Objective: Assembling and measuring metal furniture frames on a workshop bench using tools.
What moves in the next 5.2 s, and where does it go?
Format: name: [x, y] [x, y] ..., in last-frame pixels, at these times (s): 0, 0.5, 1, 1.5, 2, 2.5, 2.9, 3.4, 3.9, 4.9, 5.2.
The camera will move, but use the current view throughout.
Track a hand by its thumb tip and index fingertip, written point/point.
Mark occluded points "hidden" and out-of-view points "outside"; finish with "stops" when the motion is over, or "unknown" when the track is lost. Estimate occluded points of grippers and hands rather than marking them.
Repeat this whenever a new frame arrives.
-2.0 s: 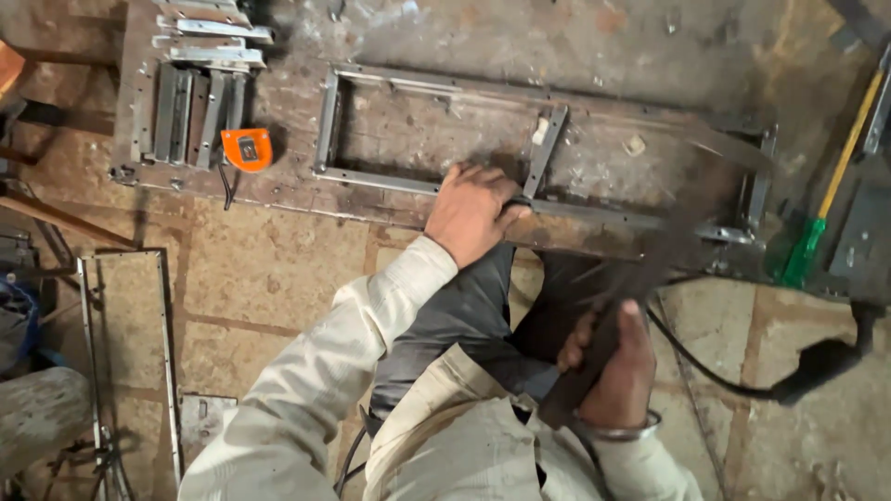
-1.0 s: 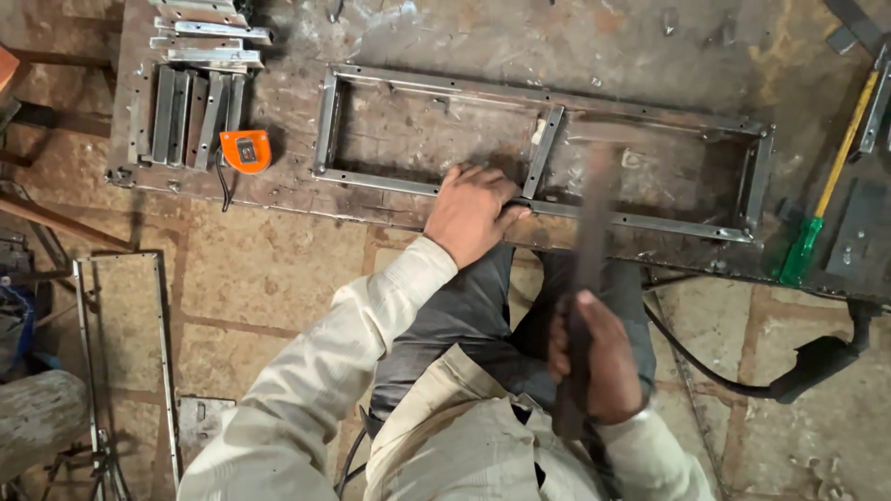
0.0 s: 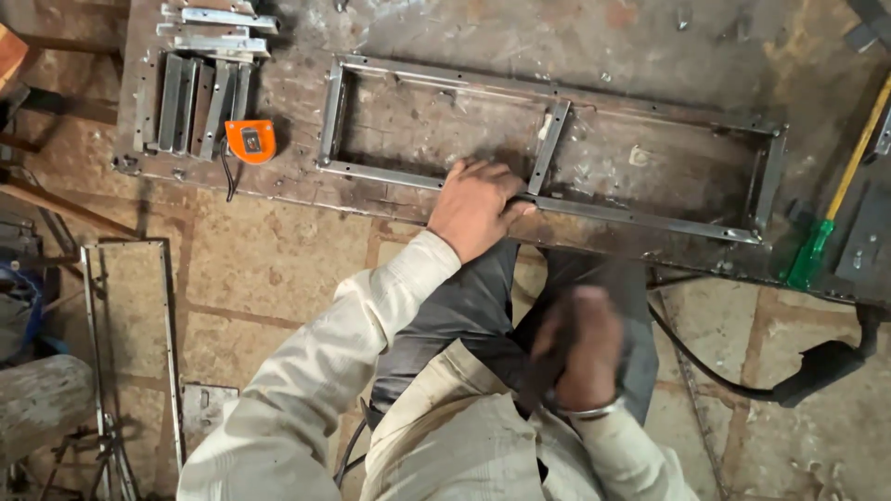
dark metal hammer: [613, 271] [594, 259] [680, 249] [634, 272] [599, 251] [670, 236] [649, 242] [619, 214] [608, 206] [611, 234] [617, 208]
left hand: [531, 214]/[515, 199] [529, 214]/[512, 199] [528, 215]/[510, 201] [529, 216]/[514, 200] [530, 216]/[513, 202] [530, 216]/[514, 201] [529, 215]/[515, 199] [529, 214]/[528, 174] [524, 220]/[532, 189] [527, 217]/[511, 188] [552, 232]/[548, 187]
right hand: [604, 295]/[582, 311] [601, 291]/[580, 308] [626, 293]/[601, 305] [605, 289]/[579, 308] [596, 290]/[577, 311] [609, 288]/[589, 303] [601, 293]/[580, 305] [616, 277]/[629, 288] [615, 268]/[634, 277] [620, 299]/[639, 297] [627, 258]/[652, 266]

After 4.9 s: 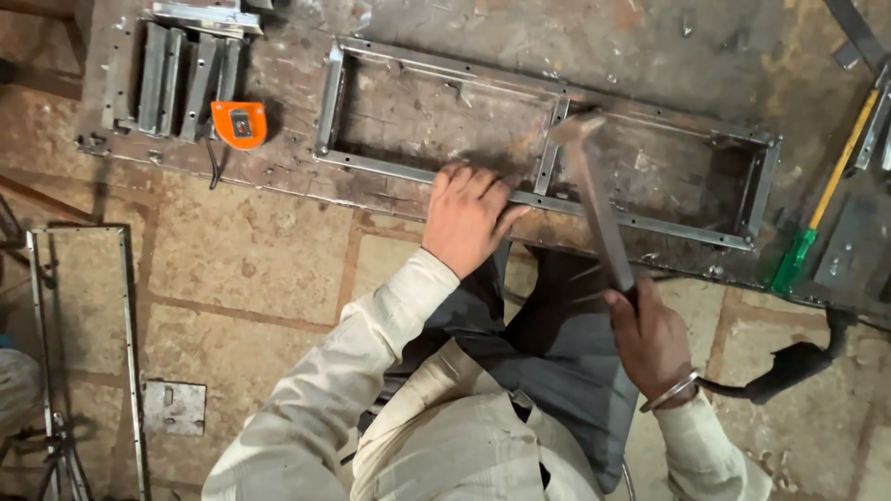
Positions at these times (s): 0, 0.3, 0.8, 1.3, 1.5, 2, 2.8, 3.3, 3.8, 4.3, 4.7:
dark metal hammer: [604, 230] [611, 203] [665, 193] hidden hidden hidden hidden hidden hidden hidden hidden
orange and white tape measure: [239, 124] [239, 124] [239, 124] [239, 134] [239, 138] [522, 316] [518, 315] [489, 337] [513, 310] [512, 304] [509, 304]
left hand: [526, 211]/[510, 180] [550, 227]/[549, 180] [543, 227]/[542, 174] [251, 165]/[224, 122] [268, 169]/[243, 124] [509, 324]/[497, 278] [535, 332]/[520, 296] [510, 323]/[501, 340] [531, 285]/[546, 304] [530, 282]/[545, 305] [526, 281]/[539, 306]
right hand: [611, 294]/[628, 291] [619, 254]/[642, 262] [647, 257]/[671, 255] unknown

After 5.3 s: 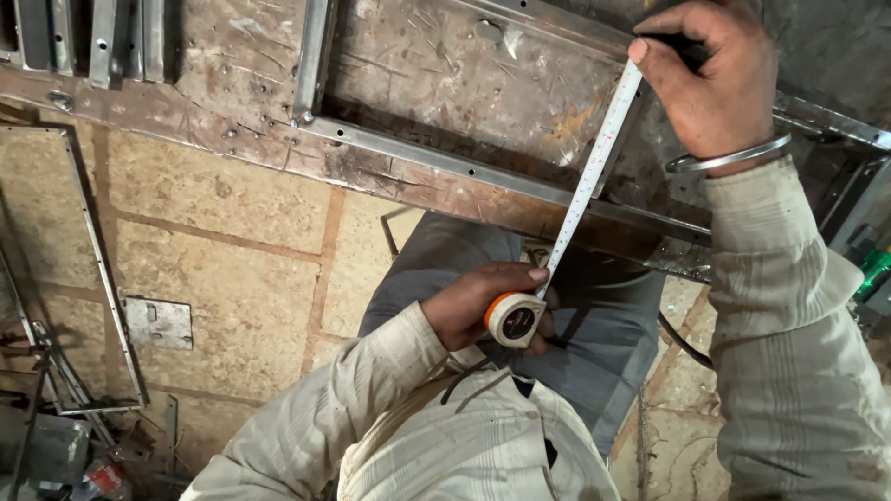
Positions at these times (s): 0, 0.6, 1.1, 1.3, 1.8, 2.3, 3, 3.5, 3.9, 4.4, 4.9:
dark metal hammer: hidden hidden hidden hidden hidden hidden hidden hidden outside outside [870, 289]
orange and white tape measure: [515, 320] [544, 276] [548, 272] [548, 272] [548, 271] [574, 265] [162, 105] [233, 56] stops
left hand: [536, 272]/[544, 294] [557, 219]/[572, 259] [561, 212]/[581, 252] [562, 211]/[581, 250] [564, 212]/[581, 252] [587, 207]/[604, 242] [255, 78]/[179, 50] [390, 77]/[332, 15] [587, 232]/[598, 146] [566, 208]/[549, 125] [550, 216]/[520, 140]
right hand: [645, 53]/[650, 43] [649, 56]/[654, 44] [650, 53]/[654, 40] [650, 52]/[655, 39] [652, 51]/[656, 39] [693, 28]/[702, 13] [801, 304]/[840, 299] [824, 318]/[858, 326] [858, 351]/[881, 362] outside outside

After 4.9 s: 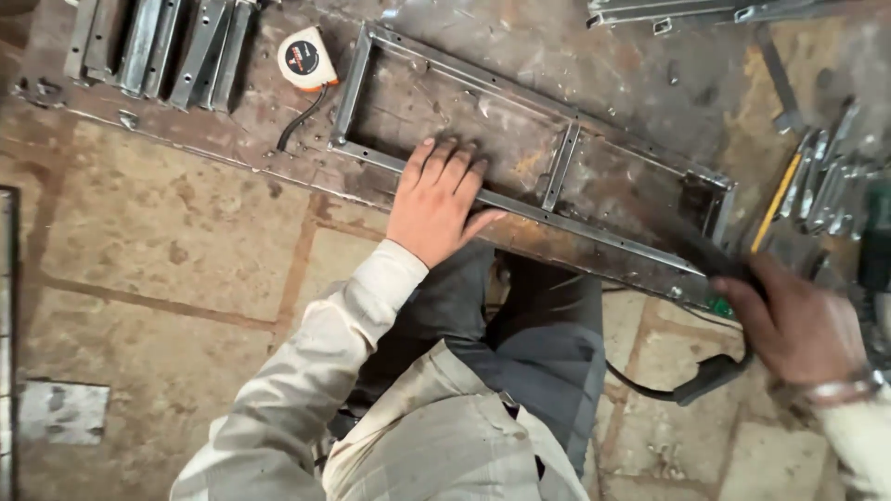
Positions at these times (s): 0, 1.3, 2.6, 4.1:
dark metal hammer: [703, 253] [654, 119] [676, 117] [655, 191]
right hand: [733, 282]/[748, 268] [680, 180]/[701, 139] [704, 185]/[714, 125] [732, 212]/[753, 183]

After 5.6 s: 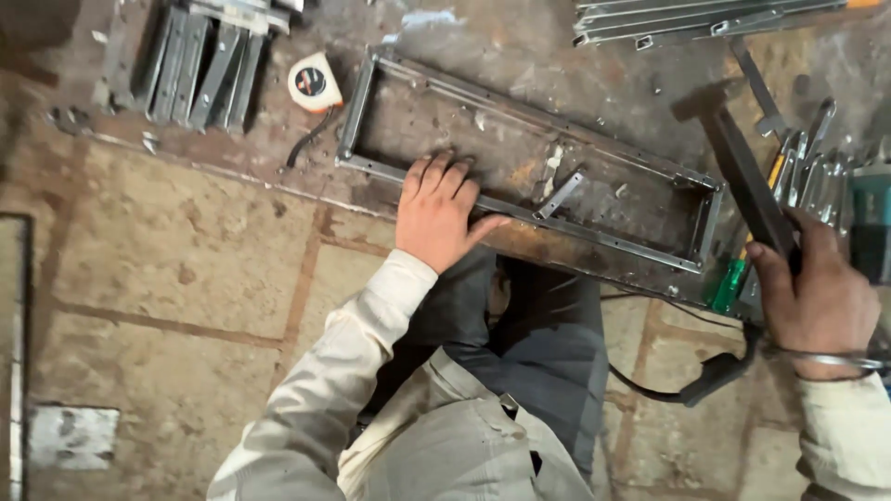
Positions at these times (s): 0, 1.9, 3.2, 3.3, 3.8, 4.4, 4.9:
dark metal hammer: [752, 188] hidden [756, 242] stops
short steel crosspiece with holes: hidden hidden [541, 180] [538, 178] [533, 172] [527, 165] [531, 165]
left hand: [505, 219]/[473, 179] [12, 47]/outside [514, 229]/[510, 209] [513, 231]/[509, 214] [525, 237]/[512, 205] [531, 212]/[497, 206] [532, 217]/[498, 207]
right hand: [751, 246]/[793, 208] [616, 245]/[633, 215] [531, 192]/[531, 198] [529, 190]/[528, 196] [523, 180]/[531, 188] [518, 170]/[529, 184] [518, 173]/[522, 181]

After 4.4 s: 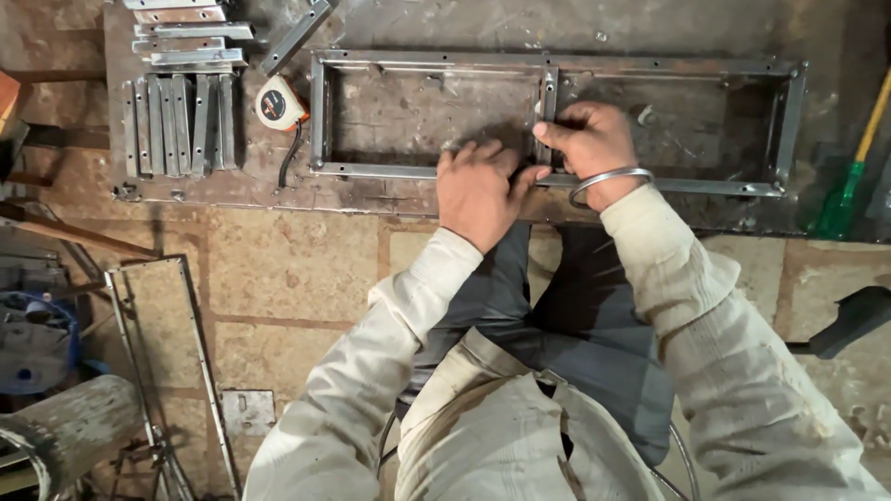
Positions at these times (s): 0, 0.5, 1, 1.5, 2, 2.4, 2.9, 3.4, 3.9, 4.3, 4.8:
orange and white tape measure: [278, 106] [278, 106] [278, 106] [278, 106] [292, 158] [510, 294] [585, 314] [713, 296] [690, 308] [674, 332] [679, 333]
short steel crosspiece with holes: [547, 118] [551, 117] [550, 140] [365, 260] [293, 325] [441, 289] [537, 286] [497, 251] [527, 259] [507, 246] [503, 246]
left hand: [546, 170]/[512, 174] [548, 175]/[512, 175] [550, 196]/[516, 185] [357, 245]/[381, 244] [294, 314]/[315, 314] [460, 299]/[468, 304] [551, 312]/[551, 320] [461, 242]/[508, 223] [470, 240]/[539, 219] [445, 226]/[510, 210] [437, 225]/[503, 200]
right hand: [538, 128]/[555, 139] [537, 131]/[548, 137] [538, 149]/[546, 154] [381, 224]/[391, 193] [256, 199]/[240, 139] [466, 312]/[473, 264] [566, 334]/[565, 287] [701, 293]/[708, 288] [673, 305]/[682, 295] [660, 319]/[665, 312] [664, 317]/[673, 313]

